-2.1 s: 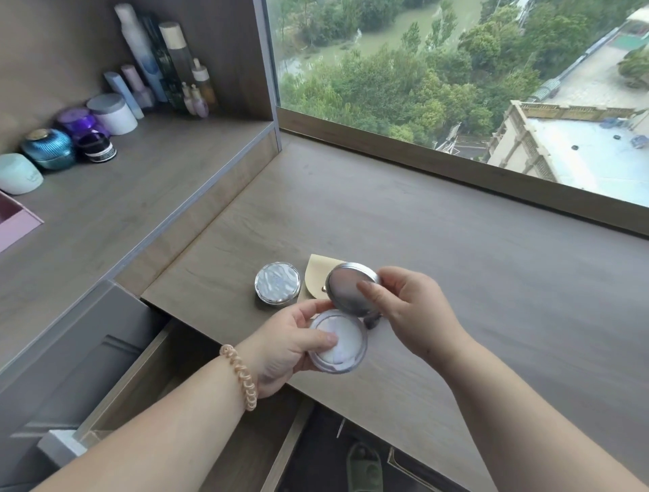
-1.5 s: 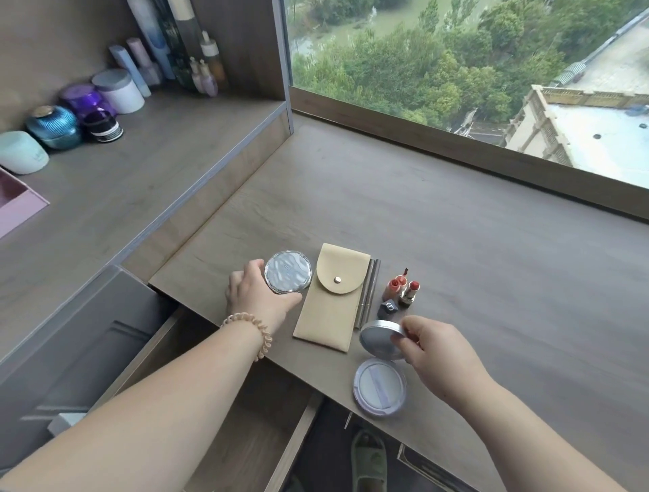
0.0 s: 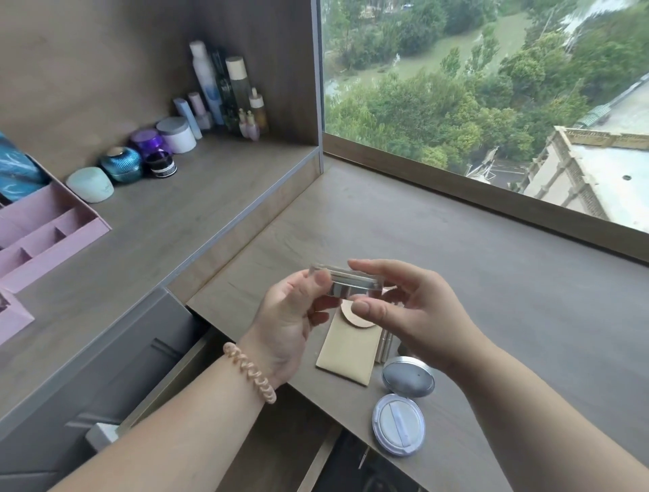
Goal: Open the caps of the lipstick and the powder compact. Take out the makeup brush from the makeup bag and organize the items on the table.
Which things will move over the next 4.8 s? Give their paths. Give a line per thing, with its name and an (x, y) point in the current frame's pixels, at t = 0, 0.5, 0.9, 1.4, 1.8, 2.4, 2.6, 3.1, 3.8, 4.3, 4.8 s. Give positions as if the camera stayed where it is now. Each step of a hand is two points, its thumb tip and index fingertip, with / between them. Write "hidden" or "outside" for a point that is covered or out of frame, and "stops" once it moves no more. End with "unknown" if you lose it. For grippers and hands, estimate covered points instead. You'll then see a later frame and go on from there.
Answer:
clear-lidded compact with black puff: (346, 282) (347, 278) (339, 283) (357, 281) (356, 298) (375, 300) (401, 303) (459, 314) (501, 357) (484, 352) (488, 327)
beige makeup brush pouch: (351, 343) (351, 343) (351, 343) (351, 343) (351, 343) (351, 343) (351, 343) (351, 343) (351, 343) (351, 343) (397, 322)
left hand: (336, 275)/(344, 275) (357, 282)/(372, 277) (371, 317)/(333, 251) (359, 304)/(362, 274) (369, 316)/(366, 281) (368, 328)/(390, 286) (379, 349)/(406, 296) (422, 356)/(446, 301) (379, 300)/(381, 281) (363, 317)/(361, 308) (372, 327)/(346, 305)
right hand: (346, 310)/(345, 264) (344, 308)/(347, 266) (356, 320)/(339, 275) (352, 305)/(344, 269) (361, 306)/(349, 276) (386, 277)/(371, 264) (419, 255)/(400, 259) (464, 270)/(443, 273) (490, 315)/(480, 331) (477, 318)/(470, 323) (487, 289)/(482, 286)

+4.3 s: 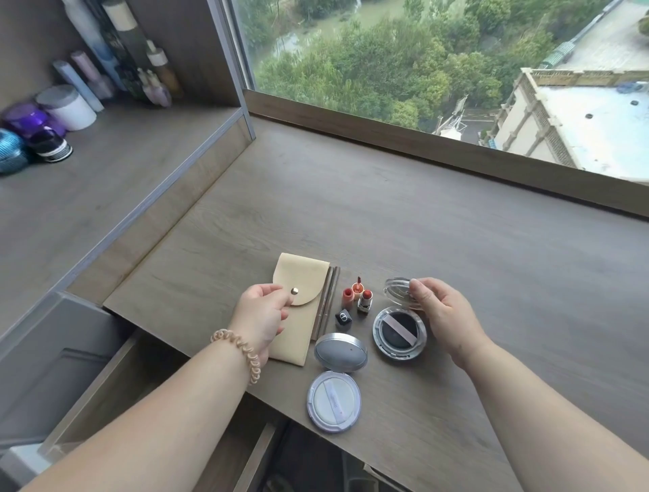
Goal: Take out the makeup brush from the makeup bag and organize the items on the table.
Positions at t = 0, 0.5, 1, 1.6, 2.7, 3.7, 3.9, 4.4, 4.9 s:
clear-lidded compact with black puff: (400, 324) (294, 419) stops
beige makeup brush pouch: (297, 309) (298, 309) (295, 309) (262, 298) (201, 317) stops
brown eyebrow pencil: (331, 301) (331, 301) (323, 314) (313, 330) (218, 218) (141, 257) (166, 252) (216, 249) (388, 210)
brown eyebrow pencil: (323, 301) (323, 301) (316, 313) (307, 328) (201, 221) (153, 248) (173, 241) (197, 256) (155, 288)
left hand: (289, 297)/(288, 287) (304, 305)/(279, 284) (307, 314)/(265, 294) (265, 305)/(236, 286) (195, 275)/(202, 316) (139, 300)/(115, 349) (158, 294)/(139, 341) (195, 276)/(177, 334) (145, 322)/(140, 367)
right hand: (408, 283)/(403, 288) (410, 253)/(409, 249) (314, 290)/(307, 284) (305, 295)/(311, 304) (201, 214)/(189, 223) (194, 239)/(165, 168) (189, 190)/(194, 228) (248, 183)/(261, 239) (378, 195)/(368, 205)

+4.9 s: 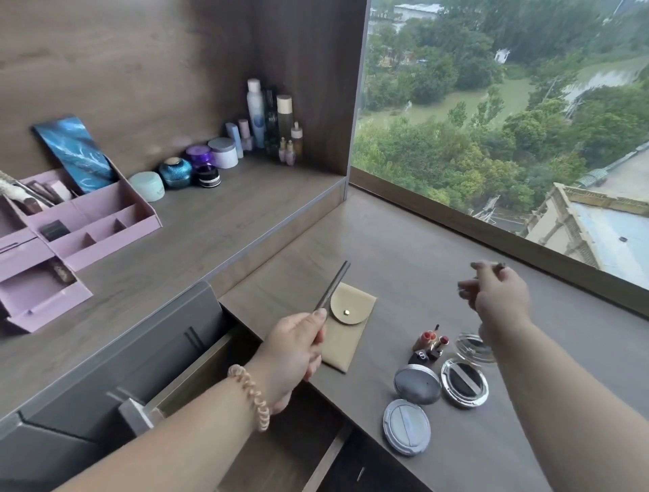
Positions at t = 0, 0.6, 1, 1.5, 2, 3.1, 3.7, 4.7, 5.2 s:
beige makeup brush pouch: (343, 328) (343, 328) (343, 328) (343, 328) (343, 328) (343, 328) (364, 318) (346, 298) (318, 320)
brown eyebrow pencil: (487, 274) (429, 329) (394, 363) stops
brown eyebrow pencil: (332, 288) (339, 294) (349, 287) (376, 295) (399, 278) (395, 365) (400, 362) stops
pair of brown pencil caps: hidden hidden hidden hidden hidden (372, 344) (379, 359) stops
left hand: (322, 309)/(318, 338) (336, 316)/(338, 340) (346, 309)/(344, 336) (374, 313)/(363, 345) (368, 301)/(348, 331) (375, 347)/(366, 356) (342, 331)/(323, 318) (331, 330)/(329, 306) (326, 340)/(329, 326)
right hand: (478, 262)/(466, 267) (371, 362)/(372, 346) (388, 297)/(380, 306) (368, 282)/(367, 301) (393, 256)/(395, 258) (412, 330)/(410, 335) (405, 311)/(407, 320) (337, 286)/(337, 292) (379, 233)/(374, 241)

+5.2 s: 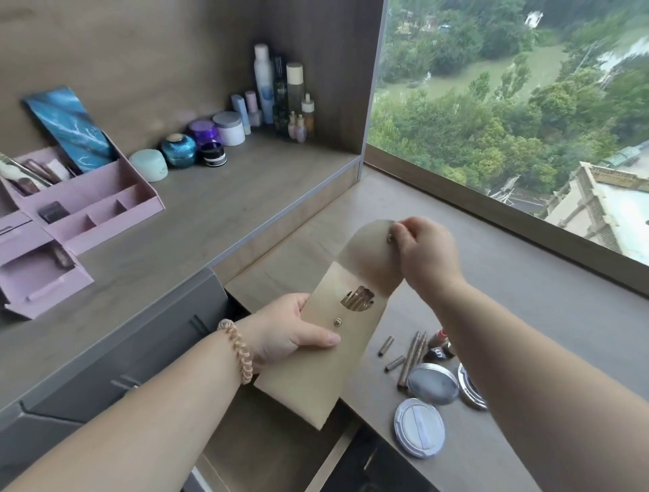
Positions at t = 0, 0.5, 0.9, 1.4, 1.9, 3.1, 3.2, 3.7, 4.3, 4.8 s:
clear-lidded compact with black puff: (471, 387) (471, 387) (471, 387) (471, 387) (471, 387) (471, 387) (471, 387) (471, 387) (471, 387) (521, 389)
beige makeup brush pouch: (330, 335) (325, 356) (330, 364) (346, 350) (344, 341) (345, 340) (349, 340) (358, 339) (358, 330) (358, 330)
bunch of makeup brushes: (357, 298) (362, 302) (366, 306) (365, 304) (372, 273) (358, 299) (361, 303) (370, 303) stops
left hand: (337, 341)/(340, 324) (343, 347)/(352, 326) (345, 364)/(356, 332) (359, 350)/(368, 324) (349, 340)/(361, 317) (340, 343)/(342, 325) (344, 344)/(344, 328) (355, 333)/(338, 310) (424, 380)/(421, 366) (427, 371)/(430, 370)
right hand: (399, 222)/(393, 230) (322, 294)/(349, 301) (336, 271)/(373, 280) (334, 270)/(374, 288) (422, 239)/(411, 259) (418, 300)/(414, 297) (423, 307)/(417, 304) (492, 300)/(491, 297) (532, 415)/(542, 407) (512, 361)/(520, 343)

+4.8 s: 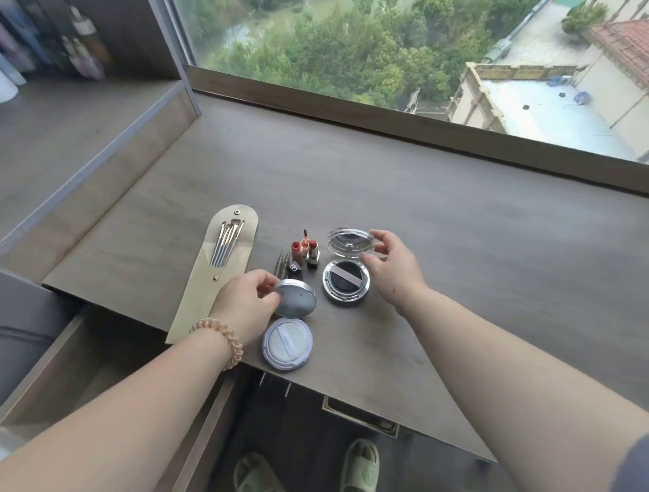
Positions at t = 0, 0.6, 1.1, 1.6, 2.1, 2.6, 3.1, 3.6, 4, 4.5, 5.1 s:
silver compact with white puff: (289, 330) (348, 327) (493, 321) (570, 340) (573, 338) (579, 332) stops
clear-lidded compact with black puff: (347, 271) (420, 298) (636, 352) outside outside outside stops
left hand: (280, 288)/(282, 287) (335, 281)/(340, 284) (487, 281)/(494, 286) (573, 301)/(579, 305) (585, 301)/(572, 290) (489, 293)/(479, 287) (299, 284)/(269, 269) (307, 274)/(288, 244) (305, 272)/(303, 254) (301, 269)/(302, 257) (302, 259)/(297, 260)
right hand: (361, 250)/(368, 231) (439, 264)/(431, 261) (631, 321)/(624, 318) outside outside (573, 292)/(561, 286) (334, 272)/(336, 251) (298, 257)/(307, 243) (306, 263)/(302, 249) (307, 262)/(306, 250) (306, 256)/(308, 249)

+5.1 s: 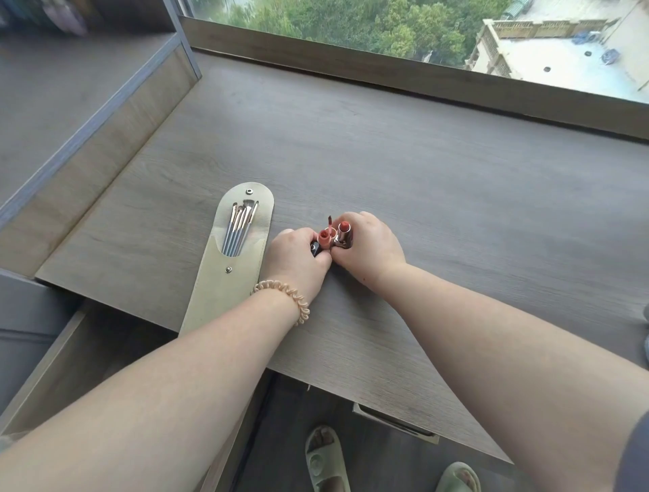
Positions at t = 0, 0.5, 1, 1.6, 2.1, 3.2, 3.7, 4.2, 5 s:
brown eyebrow pencil: (298, 277) (298, 277) (298, 277) (298, 277) (298, 277) (298, 277) (298, 277) (282, 275) (238, 262)
brown eyebrow pencil: (305, 277) (305, 277) (305, 277) (305, 277) (305, 277) (305, 277) (305, 277) (290, 275) (248, 263)
pair of brown pencil caps: (278, 279) (278, 279) (278, 279) (278, 279) (278, 279) (278, 279) (278, 279) (267, 272) (216, 271)
pink lipstick and black cap: (321, 241) (325, 241) (458, 262) (579, 302) (569, 307) hidden (595, 325) stops
silver-tube red lipstick and lip gloss wand: (341, 232) (349, 234) (504, 281) (644, 333) (634, 336) hidden outside hidden hidden
left hand: (327, 246)/(322, 246) (332, 242)/(324, 245) (472, 259)/(459, 272) (609, 301)/(592, 317) (605, 311)/(580, 312) (580, 332)/(544, 287) (266, 273)/(252, 263) (275, 275)/(264, 266) (223, 252)/(216, 252)
right hand: (331, 241)/(333, 233) (336, 239)/(343, 237) (488, 277)/(491, 281) (630, 331)/(636, 337) (614, 333)/(631, 351) outside (330, 270)/(339, 278) (289, 270)/(298, 272) (233, 254)/(238, 262)

